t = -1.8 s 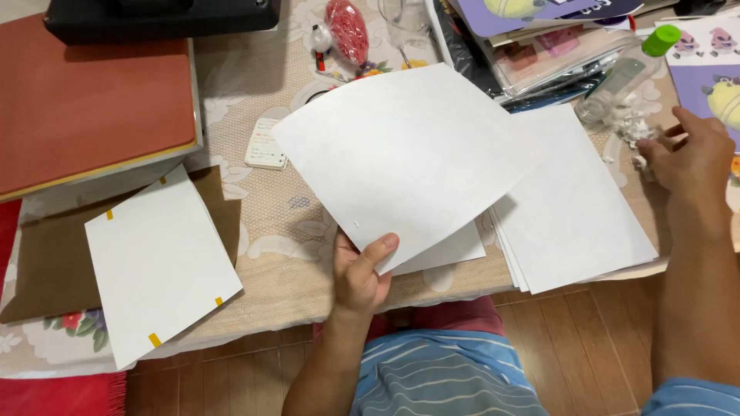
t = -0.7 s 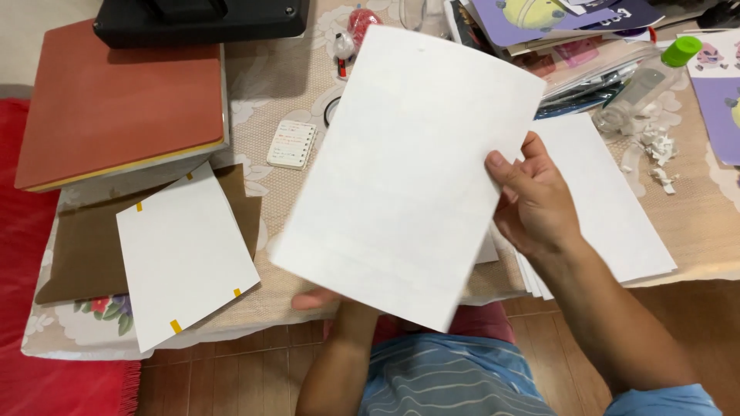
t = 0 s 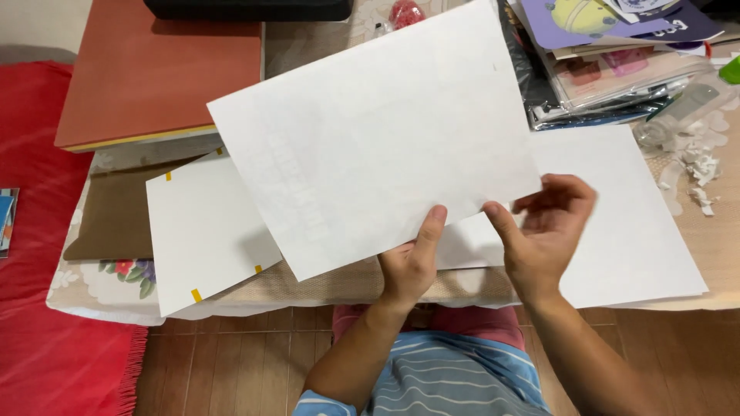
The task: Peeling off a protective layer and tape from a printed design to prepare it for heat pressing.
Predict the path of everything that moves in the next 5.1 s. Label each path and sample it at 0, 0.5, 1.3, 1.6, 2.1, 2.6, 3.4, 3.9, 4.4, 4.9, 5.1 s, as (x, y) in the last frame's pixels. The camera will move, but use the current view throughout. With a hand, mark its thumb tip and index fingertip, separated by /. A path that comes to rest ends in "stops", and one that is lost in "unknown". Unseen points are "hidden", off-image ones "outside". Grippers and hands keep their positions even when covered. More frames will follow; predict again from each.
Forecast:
white printed transfer sheet: (379, 139) (378, 151) (364, 156) (358, 157) (356, 161) (353, 164) (375, 149) (377, 147) (384, 151) (404, 152) (410, 155)
small piece of white tape: hidden hidden hidden hidden hidden hidden (471, 210) (479, 213) (483, 225) stops
left hand: (443, 212)/(426, 187) (460, 215)/(436, 185) (451, 209)/(441, 189) (453, 210)/(439, 189) (453, 209)/(443, 190) (445, 215)/(434, 190) (450, 206)/(423, 179) (455, 209)/(427, 179) (459, 223)/(432, 187) (460, 222)/(427, 183) (459, 224)/(425, 187)
right hand: (483, 206)/(551, 183) (486, 203)/(495, 198) (483, 200)/(482, 198) (479, 200)/(481, 200) (479, 199)/(480, 198) (479, 209)/(486, 206) (485, 207)/(480, 211) (483, 208)/(481, 202) (487, 225)/(488, 224) (490, 227)/(496, 234) (492, 230)/(497, 235)

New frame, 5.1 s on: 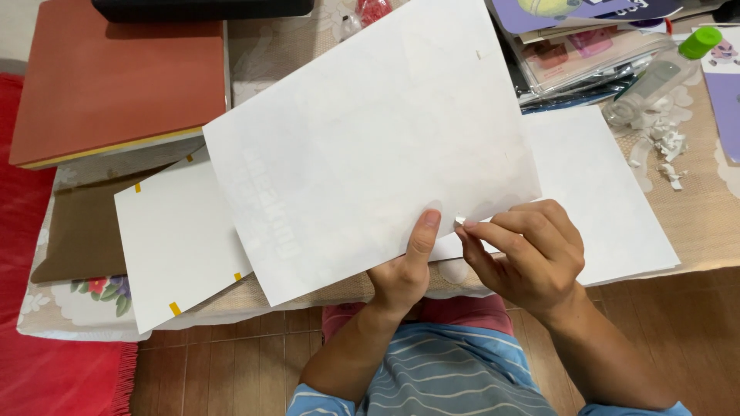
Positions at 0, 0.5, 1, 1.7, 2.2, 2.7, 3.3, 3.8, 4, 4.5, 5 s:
white printed transfer sheet: (376, 150) (363, 150) (368, 149) (368, 144) (365, 143) (365, 140) (375, 142) (385, 133) (385, 133) (378, 136) (378, 147)
left hand: (431, 217)/(395, 181) (444, 216)/(421, 186) (445, 211)/(424, 192) (444, 207)/(419, 187) (443, 210)/(411, 186) (442, 204)/(416, 182) (434, 194)/(416, 178) (430, 188)/(412, 172) (430, 185)/(410, 165) (425, 185)/(406, 168) (416, 182)/(400, 172)
right hand: (463, 221)/(468, 225) (468, 220)/(461, 218) (467, 207)/(461, 218) (466, 202)/(463, 216) (467, 222)/(462, 214) (462, 210)/(462, 214) (458, 201)/(449, 209) (455, 197)/(450, 209) (455, 195)/(451, 206) (438, 191)/(436, 183) (428, 189)/(428, 187)

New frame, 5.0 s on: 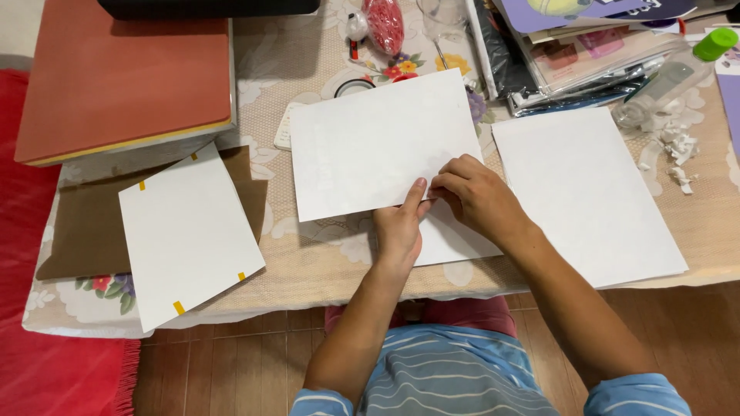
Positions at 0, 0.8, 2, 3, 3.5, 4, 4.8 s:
white printed transfer sheet: (385, 146) (383, 141) (379, 140) (387, 141) (387, 140) (382, 138) (439, 150)
small piece of white tape: hidden hidden hidden hidden (448, 194) (443, 195) (531, 170)
left hand: (424, 181)/(407, 171) (426, 178)/(407, 166) (424, 171)/(404, 162) (428, 175)/(408, 165) (426, 179)/(407, 169) (425, 171)/(403, 161) (443, 183)/(437, 193)
right hand: (435, 189)/(435, 187) (437, 188)/(443, 186) (433, 190)/(448, 186) (447, 199)/(450, 193) (445, 203)/(452, 197) (445, 205)/(451, 203) (471, 195)/(480, 206)

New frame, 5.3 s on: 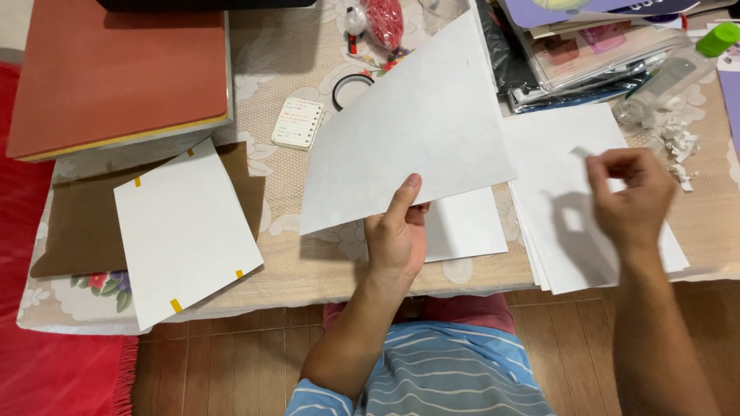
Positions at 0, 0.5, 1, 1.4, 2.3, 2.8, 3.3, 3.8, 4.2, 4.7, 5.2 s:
white printed transfer sheet: (414, 136) (380, 139) (387, 140) (416, 125) (417, 126) (413, 124) (409, 126) (412, 131) (411, 133) (420, 137) (399, 137)
left hand: (417, 181)/(410, 183) (420, 197)/(400, 174) (433, 197)/(417, 175) (428, 205)/(428, 204) (431, 193)/(438, 188) (426, 193)/(436, 188) (425, 194)/(433, 188) (421, 193)/(428, 187) (413, 191)/(418, 183) (425, 190)/(424, 185) (425, 188)/(422, 187)
right hand: (591, 159)/(599, 163) (681, 148)/(688, 148) unknown

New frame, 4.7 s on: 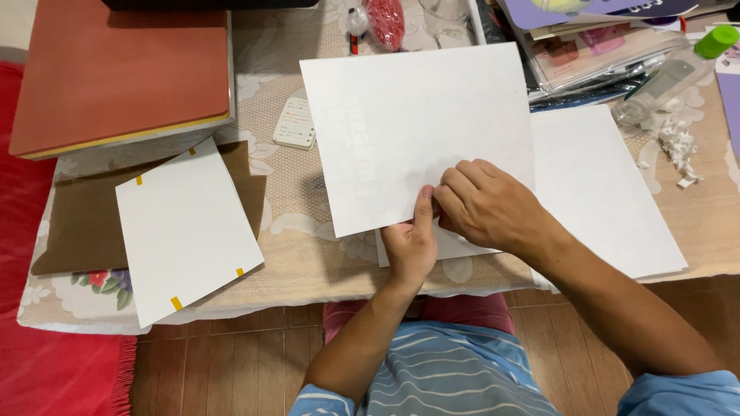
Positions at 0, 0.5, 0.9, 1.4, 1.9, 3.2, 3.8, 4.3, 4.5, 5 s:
white printed transfer sheet: (422, 136) (401, 136) (402, 130) (454, 130) (488, 132) (453, 131) (426, 125) (432, 120) (440, 127) (442, 122)
left hand: (427, 189)/(426, 184) (427, 187)/(424, 186) (418, 179)/(413, 178) (439, 183)/(425, 178) (449, 205)/(444, 207) (452, 201)/(441, 190) (396, 196)/(408, 187) (404, 192)/(413, 166) (413, 209)/(423, 189) (414, 186)/(425, 168)
right hand: (439, 195)/(452, 199) (456, 208)/(450, 209) (446, 215)/(447, 212) (451, 212)/(461, 204) (470, 211)/(472, 201) (534, 191)/(504, 167) (554, 163)/(562, 173) (442, 213)/(432, 200) (445, 210)/(436, 203) (454, 203)/(440, 208)

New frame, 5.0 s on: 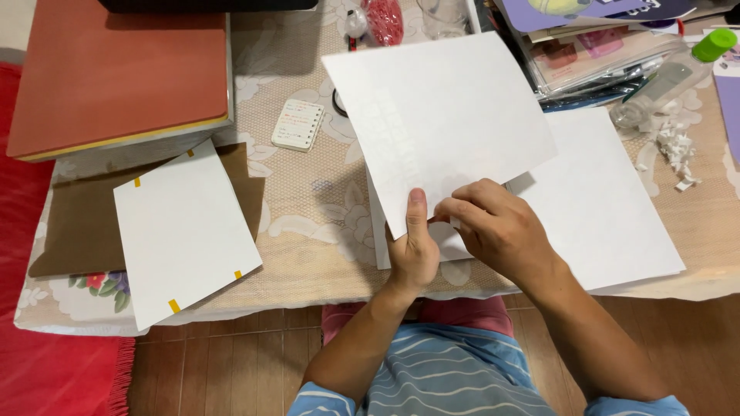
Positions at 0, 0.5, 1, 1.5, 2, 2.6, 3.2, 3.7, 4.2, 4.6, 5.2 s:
white printed transfer sheet: (439, 125) (430, 114) (439, 120) (417, 137) (448, 128) (453, 128) (454, 141) (452, 132) (434, 140) (443, 135) (454, 140)
left hand: (411, 188)/(422, 170) (412, 195)/(434, 189) (419, 195)/(444, 193) (412, 192)/(430, 186) (422, 198)/(449, 217) (424, 195)/(454, 209) (419, 190)/(442, 190) (434, 182)/(453, 191) (427, 190)/(425, 177) (419, 180)/(437, 198) (421, 181)/(438, 178)
right hand: (451, 205)/(437, 211) (452, 204)/(444, 215) (458, 201)/(437, 210) (448, 211)/(441, 213) (436, 210)/(454, 209) (437, 206)/(453, 206) (455, 208)/(457, 205) (448, 206)/(450, 201) (451, 225)/(454, 218) (437, 221)/(440, 216) (464, 211)/(468, 213)

